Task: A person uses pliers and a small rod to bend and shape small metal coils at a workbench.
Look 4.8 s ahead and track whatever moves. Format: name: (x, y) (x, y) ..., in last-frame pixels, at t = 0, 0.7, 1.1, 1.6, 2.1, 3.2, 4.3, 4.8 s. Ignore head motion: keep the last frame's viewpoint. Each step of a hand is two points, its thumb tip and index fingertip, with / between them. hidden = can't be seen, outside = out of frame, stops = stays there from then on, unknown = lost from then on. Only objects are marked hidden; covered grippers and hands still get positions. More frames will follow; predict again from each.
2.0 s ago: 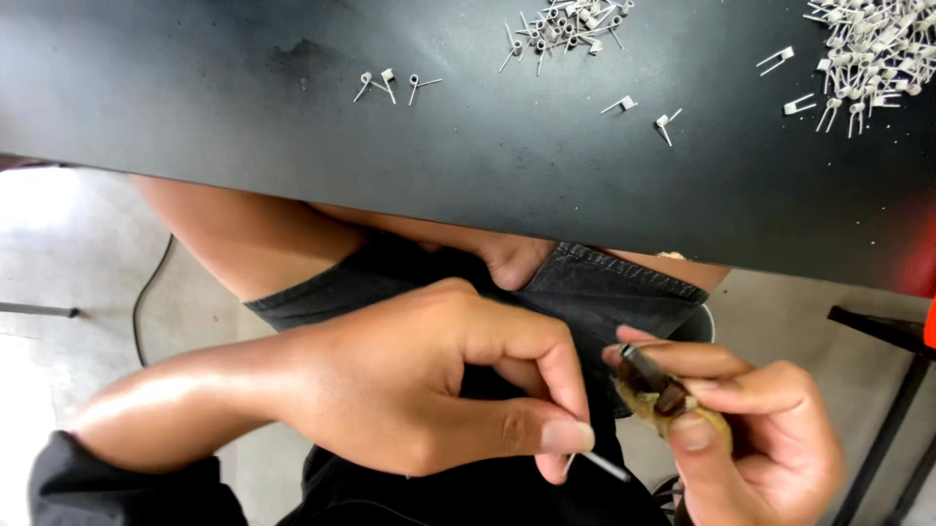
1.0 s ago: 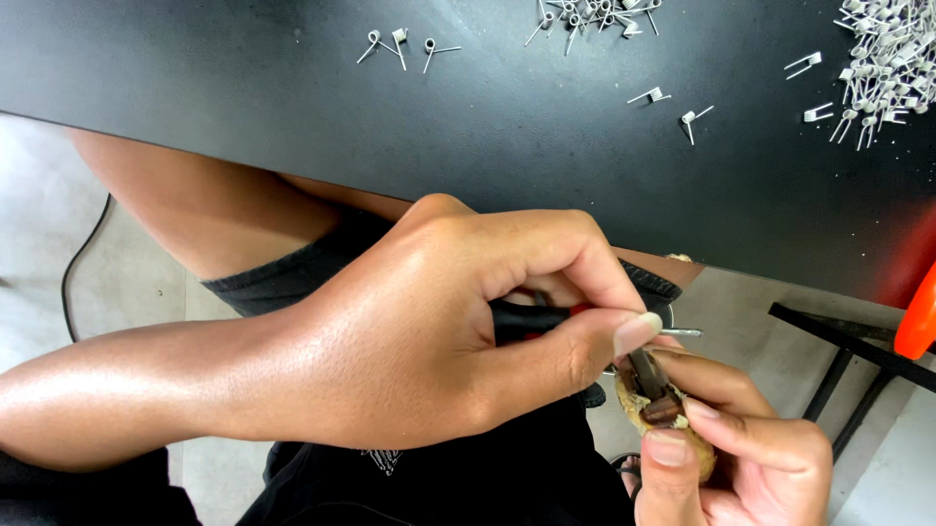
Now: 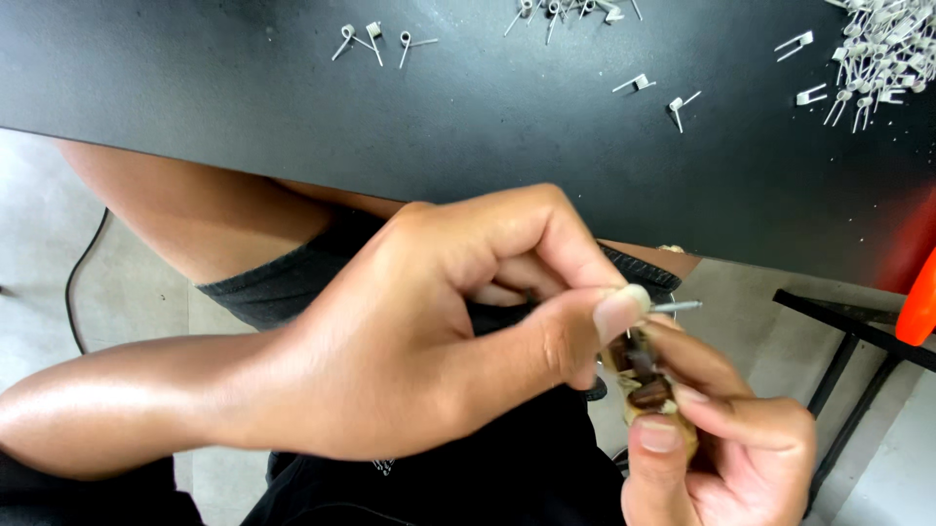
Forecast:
pliers with yellowish wrapped handles: (649, 393) (648, 402) (720, 405) (715, 470) outside outside (615, 329) (615, 329)
small metal rod with red and black handle: (651, 308) (644, 333) (523, 405) (578, 456) (558, 437) (592, 398) (587, 386) (747, 244)
orange-handled snips: (920, 304) (920, 304) (920, 304) (920, 304) (920, 304) (920, 304) (920, 304) outside
small metal coil with two legs: (635, 330) hidden hidden hidden (643, 500) (651, 464) hidden (923, 279)
left hand: (624, 309)/(598, 326) (621, 332)/(592, 348) (575, 447)/(618, 400) outside/(615, 487) outside/(662, 505) (655, 503)/(687, 471) (729, 430)/(751, 432) (905, 256)/(916, 264)
right hand: (657, 427)/(694, 410) (674, 422)/(691, 402) (748, 436)/(770, 405) (594, 514)/(621, 525) (645, 493)/outside (652, 477)/(719, 479) (729, 314)/(786, 305) outside

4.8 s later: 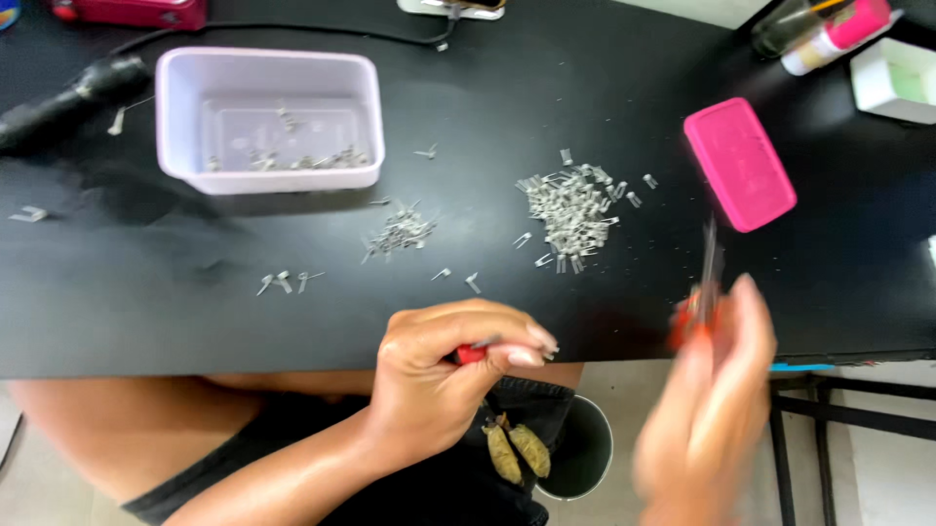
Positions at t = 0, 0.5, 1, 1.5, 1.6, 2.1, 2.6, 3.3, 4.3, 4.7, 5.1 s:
small metal rod with red and black handle: (471, 354) (505, 340) (502, 340) (500, 326) (486, 329) (500, 266) (352, 387) (396, 436) (434, 456) (465, 450) (464, 450)
orange-handled snips: (703, 307) (573, 376) (570, 378) (572, 362) (607, 363) (715, 275) (692, 263) stops
small metal coil with two legs: (547, 352) (578, 327) (575, 325) (570, 313) (558, 312) hidden hidden hidden hidden hidden hidden
small metal coil with two legs: (471, 279) (471, 279) (471, 279) hidden hidden hidden (474, 282) (526, 377) (519, 446) (540, 443) (530, 448)
left hand: (537, 343)/(541, 346) (562, 318)/(570, 326) (550, 311)/(566, 327) (556, 304)/(559, 313) (548, 311)/(550, 318) (495, 252)/(543, 206) (395, 355)/(420, 331) (438, 414)/(460, 390) (470, 415)/(488, 425) (467, 450)/(483, 450) (477, 451)/(488, 443)
right hand: (706, 346)/(744, 282) (584, 430)/(604, 359) (573, 433)/(595, 361) (588, 401)/(601, 325) (616, 405)/(637, 332) (689, 280)/(737, 230) (475, 286)/(472, 267) (528, 382)/(518, 372) (518, 440)/(506, 430) (541, 447)/(528, 437) (540, 453)/(533, 439)

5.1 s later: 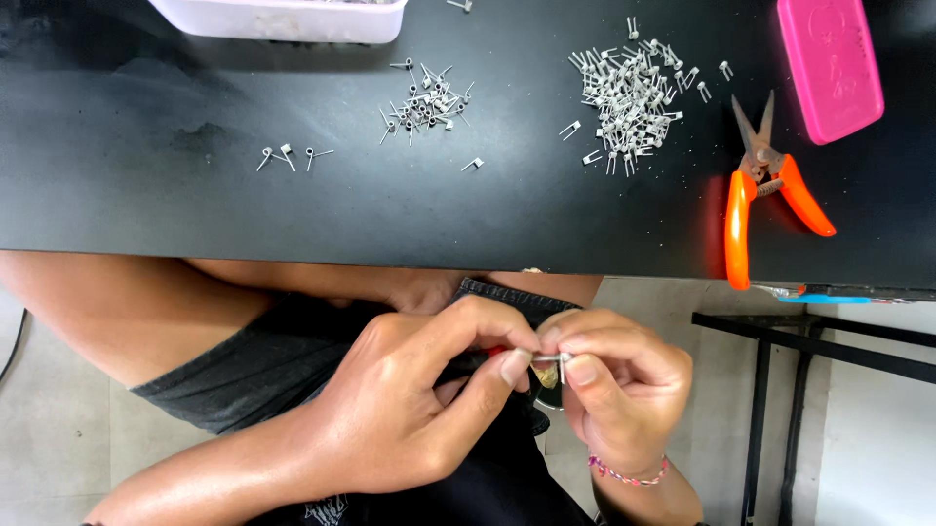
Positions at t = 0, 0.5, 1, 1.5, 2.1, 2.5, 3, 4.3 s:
pliers with yellowish wrapped handles: (544, 374) (503, 347) (586, 362) (574, 352) (562, 354) (547, 367) stops
small metal rod with red and black handle: (502, 354) (531, 302) (527, 291) (513, 275) (515, 275) (455, 292) (498, 304) (497, 289)
small metal coil with two legs: (563, 358) (529, 304) (528, 295) (513, 279) (512, 279) (489, 279) (495, 306) (495, 293)
left hand: (518, 355)/(528, 349) (518, 289)/(521, 322) (514, 288)/(529, 305) (497, 278)/(509, 284) (500, 280)/(511, 282) (483, 298)/(515, 280) (477, 306)/(494, 318) (473, 294)/(501, 293)
right hand: (576, 363)/(568, 349) (502, 361)/(522, 333) (603, 398)/(611, 345) (576, 366)/(604, 361) (558, 366)/(583, 364) (540, 378)/(568, 377) (556, 379)/(580, 373) (559, 382)/(575, 371)

